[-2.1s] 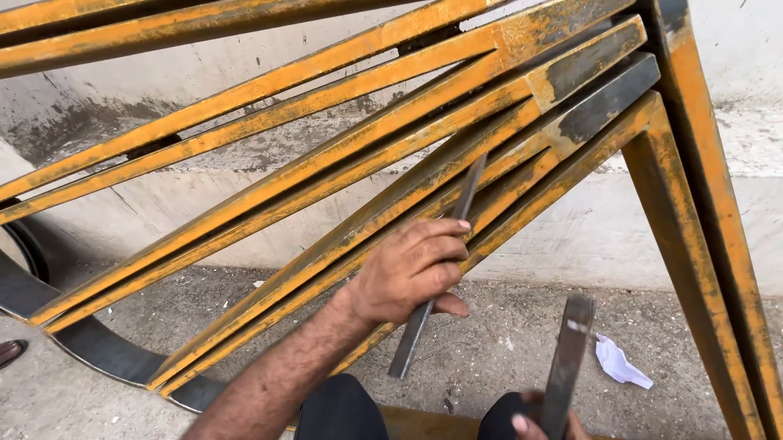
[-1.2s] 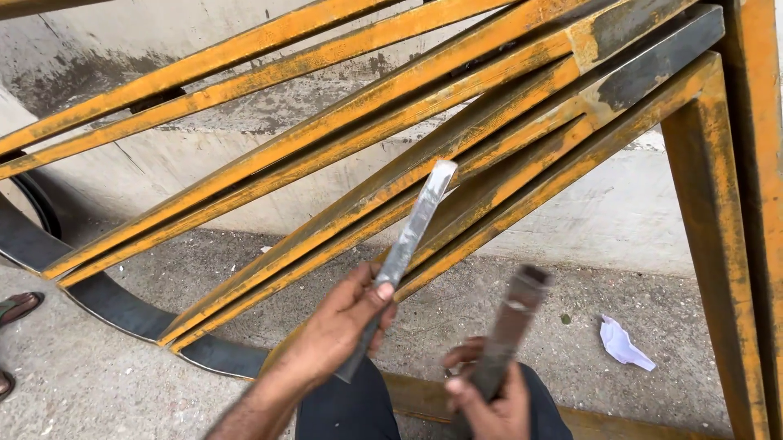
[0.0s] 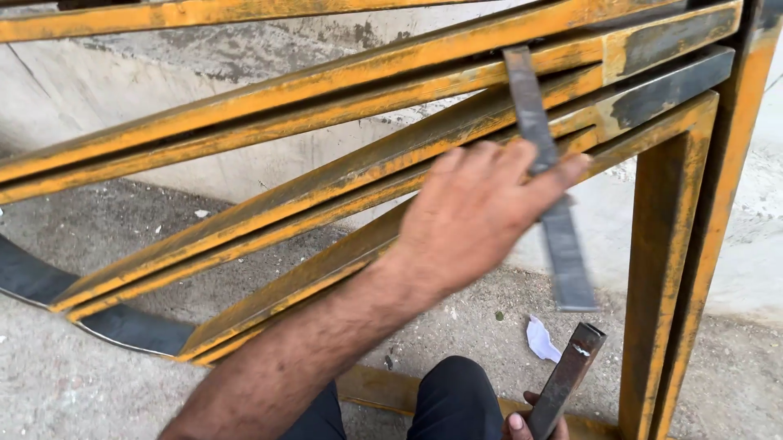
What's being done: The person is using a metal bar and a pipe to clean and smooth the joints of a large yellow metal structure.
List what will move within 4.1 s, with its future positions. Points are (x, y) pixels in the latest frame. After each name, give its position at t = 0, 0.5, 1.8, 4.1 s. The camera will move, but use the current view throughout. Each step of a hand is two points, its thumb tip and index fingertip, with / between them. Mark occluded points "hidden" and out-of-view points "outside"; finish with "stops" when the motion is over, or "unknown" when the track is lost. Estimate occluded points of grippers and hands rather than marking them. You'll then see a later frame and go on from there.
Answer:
flat metal bar: (547, 177) (492, 187) (488, 167) (536, 170)
rusty square metal pipe: (559, 391) (543, 395) (503, 432) (627, 316)
left hand: (547, 185)/(581, 159) (510, 197)/(523, 148) (502, 173)/(521, 133) (512, 166)/(533, 134)
right hand: (515, 407)/(534, 396) (501, 417)/(519, 403) (488, 356)/(521, 342) (578, 352)/(605, 329)

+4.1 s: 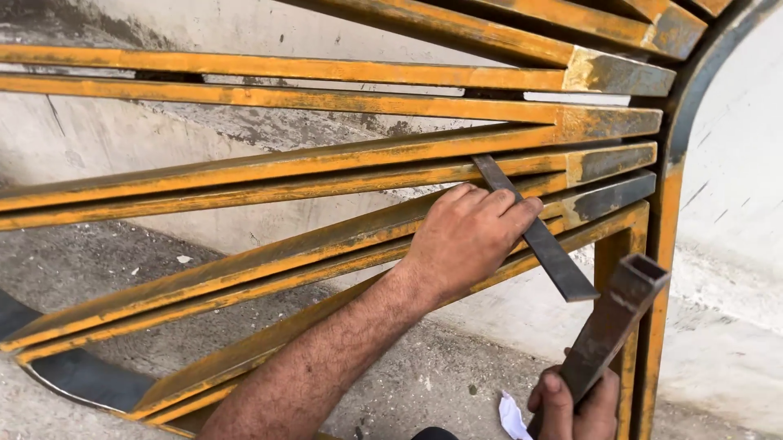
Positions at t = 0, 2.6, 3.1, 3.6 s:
flat metal bar: (531, 225) (486, 222) (497, 223) (506, 222)
rusty square metal pipe: (593, 352) hidden hidden (588, 407)
left hand: (514, 220)/(530, 199) (503, 232)/(506, 200) (514, 234)/(516, 201) (516, 226)/(518, 195)

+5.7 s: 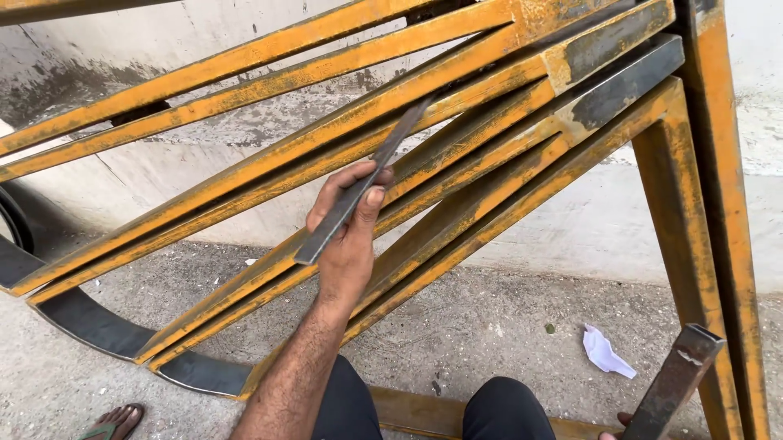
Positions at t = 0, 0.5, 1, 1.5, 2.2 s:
flat metal bar: (363, 183) (373, 170) (386, 166) (377, 151) (368, 148)
rusty square metal pipe: hidden hidden (588, 377) (395, 260) (348, 248)
left hand: (377, 188)/(375, 167) (360, 184)/(365, 167) (376, 184)/(379, 163) (374, 165)/(373, 153) (378, 161)/(373, 150)

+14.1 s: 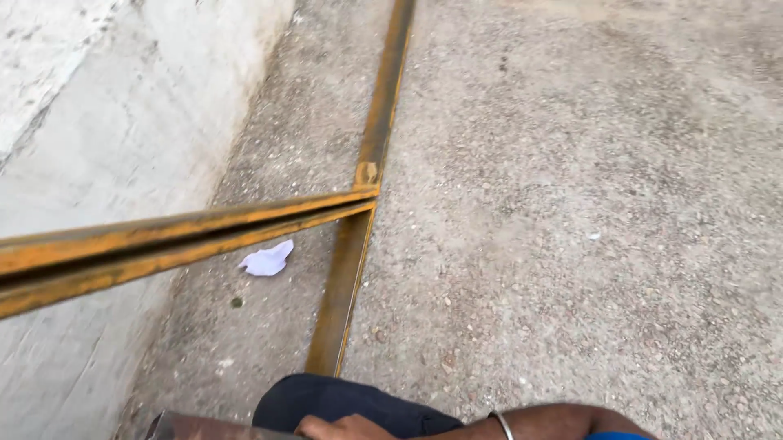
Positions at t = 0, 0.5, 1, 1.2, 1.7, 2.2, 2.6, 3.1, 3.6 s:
rusty square metal pipe: (226, 431) (250, 392) (273, 354) (290, 198) (221, 51) (207, 39) (210, 30) (204, 21) (217, 68)

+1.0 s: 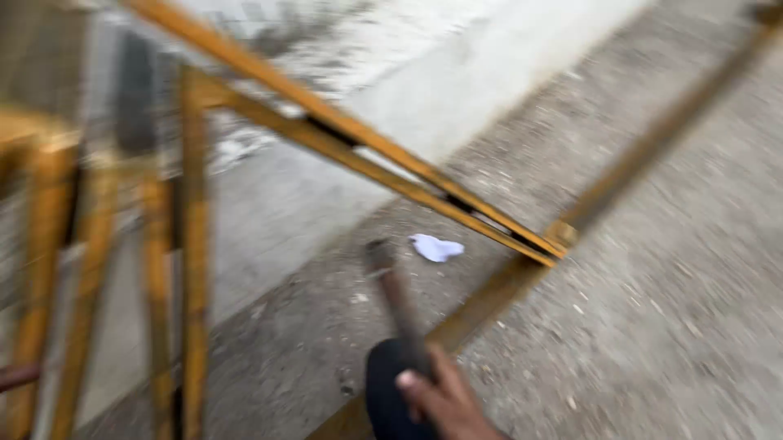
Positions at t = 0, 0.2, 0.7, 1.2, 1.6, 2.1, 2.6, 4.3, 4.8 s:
flat metal bar: hidden outside hidden hidden outside (183, 228) outside outside outside
rusty square metal pipe: (401, 320) (496, 209) (507, 83) (503, 72) (507, 66) (507, 58) (492, 93) hidden hidden
right hand: (404, 380)/(402, 367) (461, 237)/(458, 238) (475, 111)/(488, 111) (473, 107)/(488, 110) (480, 108)/(494, 108) (474, 109)/(494, 110) (477, 119)/(499, 101) unknown

